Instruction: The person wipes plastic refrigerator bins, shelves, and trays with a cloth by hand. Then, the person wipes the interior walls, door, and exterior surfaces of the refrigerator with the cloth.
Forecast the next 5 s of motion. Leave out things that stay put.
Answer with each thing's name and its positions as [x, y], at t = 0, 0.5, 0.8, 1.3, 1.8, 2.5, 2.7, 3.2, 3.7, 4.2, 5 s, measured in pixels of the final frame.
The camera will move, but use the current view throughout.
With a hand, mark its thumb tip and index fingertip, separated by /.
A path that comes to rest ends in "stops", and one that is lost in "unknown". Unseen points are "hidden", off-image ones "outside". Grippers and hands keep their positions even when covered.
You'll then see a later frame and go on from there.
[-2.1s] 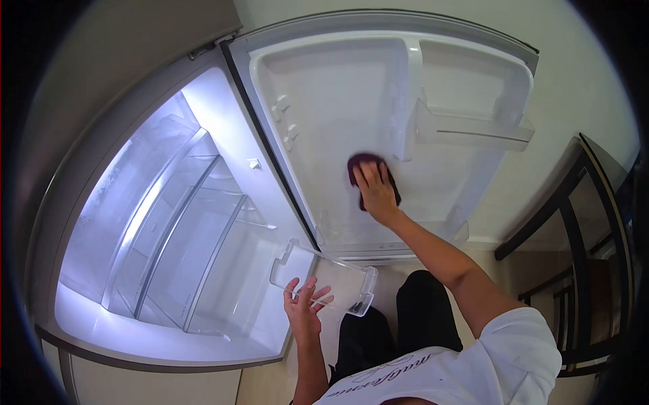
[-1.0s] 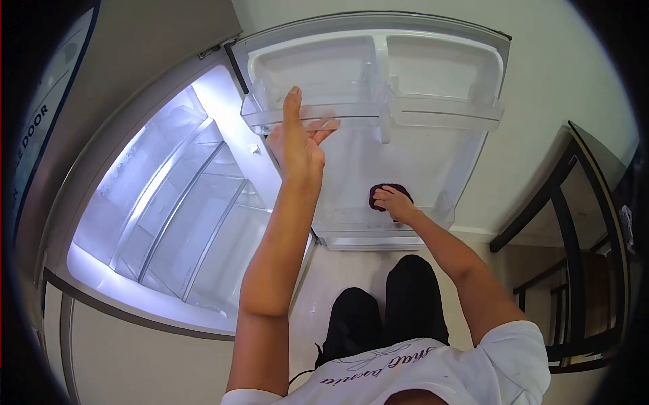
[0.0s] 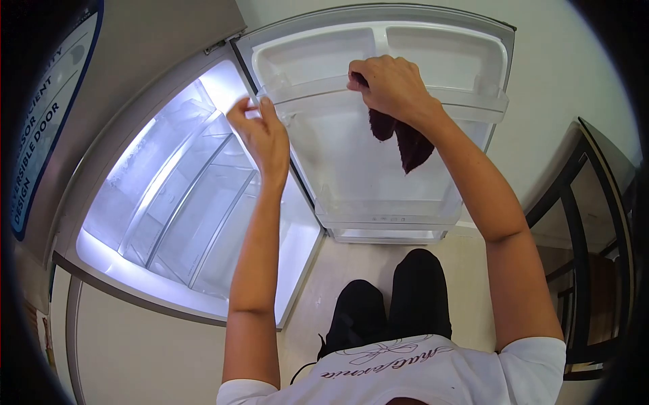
dark purple cloth: [400, 134] [384, 143] [460, 177] [474, 164] [481, 190] [331, 229] [347, 249] [340, 241] [353, 205] [341, 221] [334, 218]
short clear plastic door bin: [456, 101] [456, 101] [456, 101] [452, 99] [472, 170] [326, 219] [327, 215] [330, 203] [341, 203] [337, 258] [316, 213]
left hand: [275, 88]/[264, 95] [300, 80]/[292, 103] [365, 101]/[368, 87] [441, 106]/[454, 91] [455, 184]/[469, 172] [304, 227]/[318, 216] [303, 223]/[315, 212] [309, 208]/[312, 194] [327, 224]/[317, 202] [318, 247]/[329, 222] [276, 217]/[296, 198]
right hand: [359, 81]/[364, 80] [363, 98]/[364, 90] [460, 133]/[469, 112] [471, 126]/[469, 130] [508, 153]/[498, 147] [365, 200]/[325, 203] [379, 232]/[328, 225] [359, 215]/[334, 212] [353, 189]/[343, 179] [374, 276]/[360, 272] [321, 243]/[307, 231]

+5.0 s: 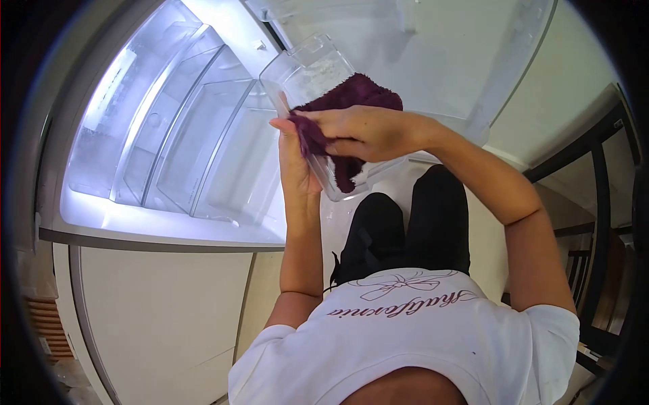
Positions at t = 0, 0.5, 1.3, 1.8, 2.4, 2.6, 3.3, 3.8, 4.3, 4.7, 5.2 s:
dark purple cloth: [345, 113] [346, 93] [427, 122] [388, 96] [371, 87] [364, 132] [379, 115] [401, 132] [467, 7] [466, 27] outside
short clear plastic door bin: [322, 111] [343, 123] [326, 104] [381, 125] [376, 121] [341, 111] [333, 94] [352, 83] [343, 92] [351, 102] [366, 103]
left hand: [270, 116]/[297, 95] [310, 110]/[299, 92] [287, 94]/[283, 72] [358, 124]/[338, 71] [359, 116]/[330, 69] [326, 97]/[290, 67] [304, 83]/[279, 69] [316, 65]/[294, 53] [297, 74]/[277, 66] [310, 82]/[290, 71] [330, 81]/[311, 70]
right hand: [328, 145]/[311, 131] [335, 116]/[318, 86] [451, 119]/[446, 116] [407, 79]/[381, 66] [375, 74]/[358, 60] [364, 116]/[350, 112] [334, 130]/[321, 99] [363, 167]/[364, 153] outside [435, 31]/[432, 18] outside

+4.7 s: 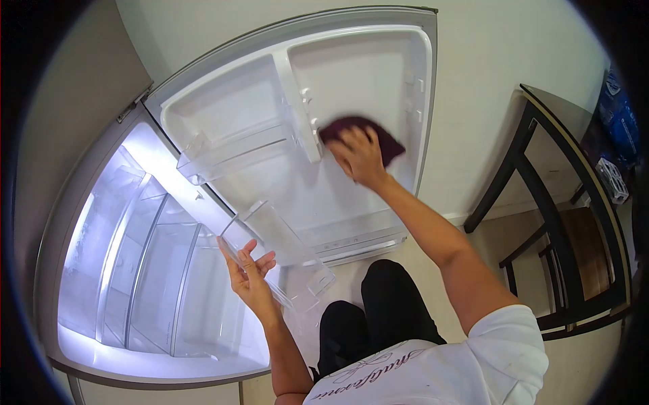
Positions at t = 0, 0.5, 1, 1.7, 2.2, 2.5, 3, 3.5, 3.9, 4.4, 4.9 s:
dark purple cloth: [363, 138] [331, 102] [373, 154] [367, 186] [339, 78] [394, 77] [379, 174] [384, 201] [386, 196] [396, 206] [354, 162]
short clear plastic door bin: [279, 255] [292, 250] [305, 255] [308, 259] [320, 253] [316, 259] [323, 271] [318, 273] [315, 272] [309, 277] [307, 279]
left hand: [242, 249]/[225, 236] [258, 241]/[242, 229] [275, 241]/[258, 228] [278, 244]/[261, 231] [290, 238]/[273, 224] [287, 245]/[270, 232] [289, 254]/[277, 240] [282, 258]/[273, 247] [278, 257]/[270, 246] [274, 262]/[265, 251] [274, 265]/[265, 254]
right hand: [338, 154]/[331, 143] [338, 101]/[319, 87] [373, 158]/[365, 141] [363, 162]/[370, 155] [323, 80]/[310, 59] [389, 83]/[385, 60] [384, 180]/[370, 167] [381, 205]/[371, 202] [391, 176]/[386, 162] [395, 161]/[397, 152] [355, 128]/[345, 130]

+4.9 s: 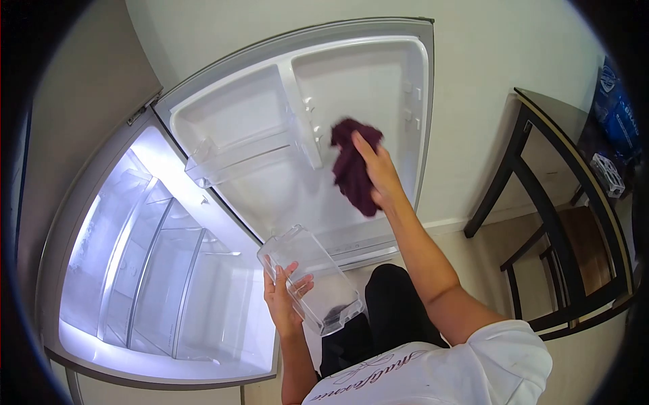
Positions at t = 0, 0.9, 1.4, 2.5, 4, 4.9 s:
dark purple cloth: [355, 165] [358, 185] [329, 108] [344, 155] [410, 146] [407, 208]
short clear plastic door bin: [310, 279] [313, 279] [314, 279] [319, 278] [320, 275] [369, 130]
left hand: [278, 266]/[269, 255] [285, 263]/[274, 254] [286, 262]/[273, 252] [297, 257]/[283, 248] [290, 254]/[290, 250] [366, 142]/[356, 138]
right hand: [355, 133]/[346, 136] [346, 177]/[362, 175] [310, 73]/[326, 89] [325, 126]/[325, 123] [409, 120]/[423, 119] [417, 201]/[424, 192]

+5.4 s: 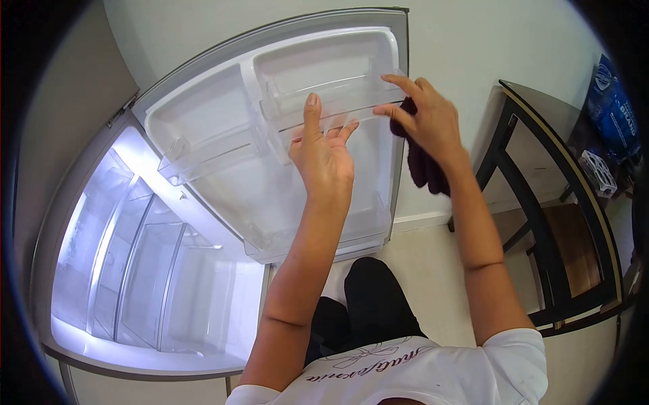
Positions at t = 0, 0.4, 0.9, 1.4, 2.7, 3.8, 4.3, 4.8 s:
dark purple cloth: [424, 157] [416, 146] [410, 145] [407, 144] hidden [312, 217] [273, 223] [352, 199]
short clear plastic door bin: [333, 104] [334, 108] [335, 108] [332, 110] [330, 122] stops
long clear plastic door bin: [324, 235] [324, 235] [324, 235] [324, 235] [324, 235] [298, 239] [296, 237] [305, 236]
left hand: [314, 96]/[312, 112] [316, 104]/[289, 93] [346, 85]/[364, 85] [358, 87]/[365, 87] unknown
right hand: [377, 114]/[397, 81] [374, 102]/[401, 99] [376, 105]/[399, 101] [373, 106]/[396, 102] unknown

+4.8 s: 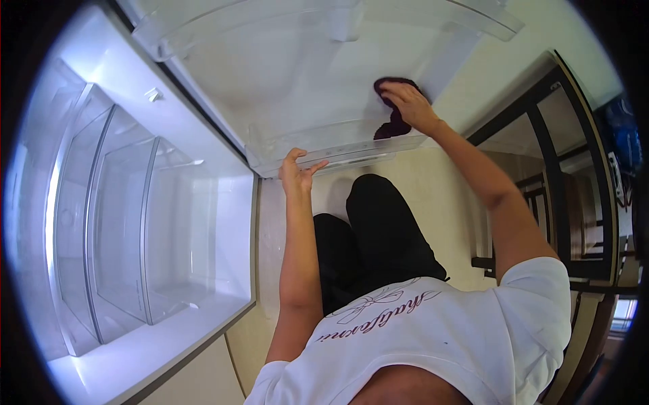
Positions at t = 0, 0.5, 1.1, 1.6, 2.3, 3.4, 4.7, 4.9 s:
dark purple cloth: [396, 104] [380, 119] [316, 120] [374, 66] [271, 82] [439, 133] [395, 131] [372, 144]
long clear plastic door bin: [340, 142] [340, 144] [341, 141] [342, 143] [335, 146] [343, 146] [347, 129] [344, 136]
left hand: [302, 149]/[298, 147] [305, 149]/[301, 148] [295, 148]/[298, 143] [307, 150]/[303, 149] [300, 148]/[299, 148] [304, 139]/[299, 143] [272, 155]/[270, 153] [268, 160]/[261, 155]
right hand: [392, 103]/[379, 95] [369, 100]/[383, 103] [303, 110]/[336, 101] [348, 75]/[357, 42] [260, 88]/[232, 83] [449, 119]/[445, 111] [412, 117]/[400, 112] [391, 119]/[377, 115]

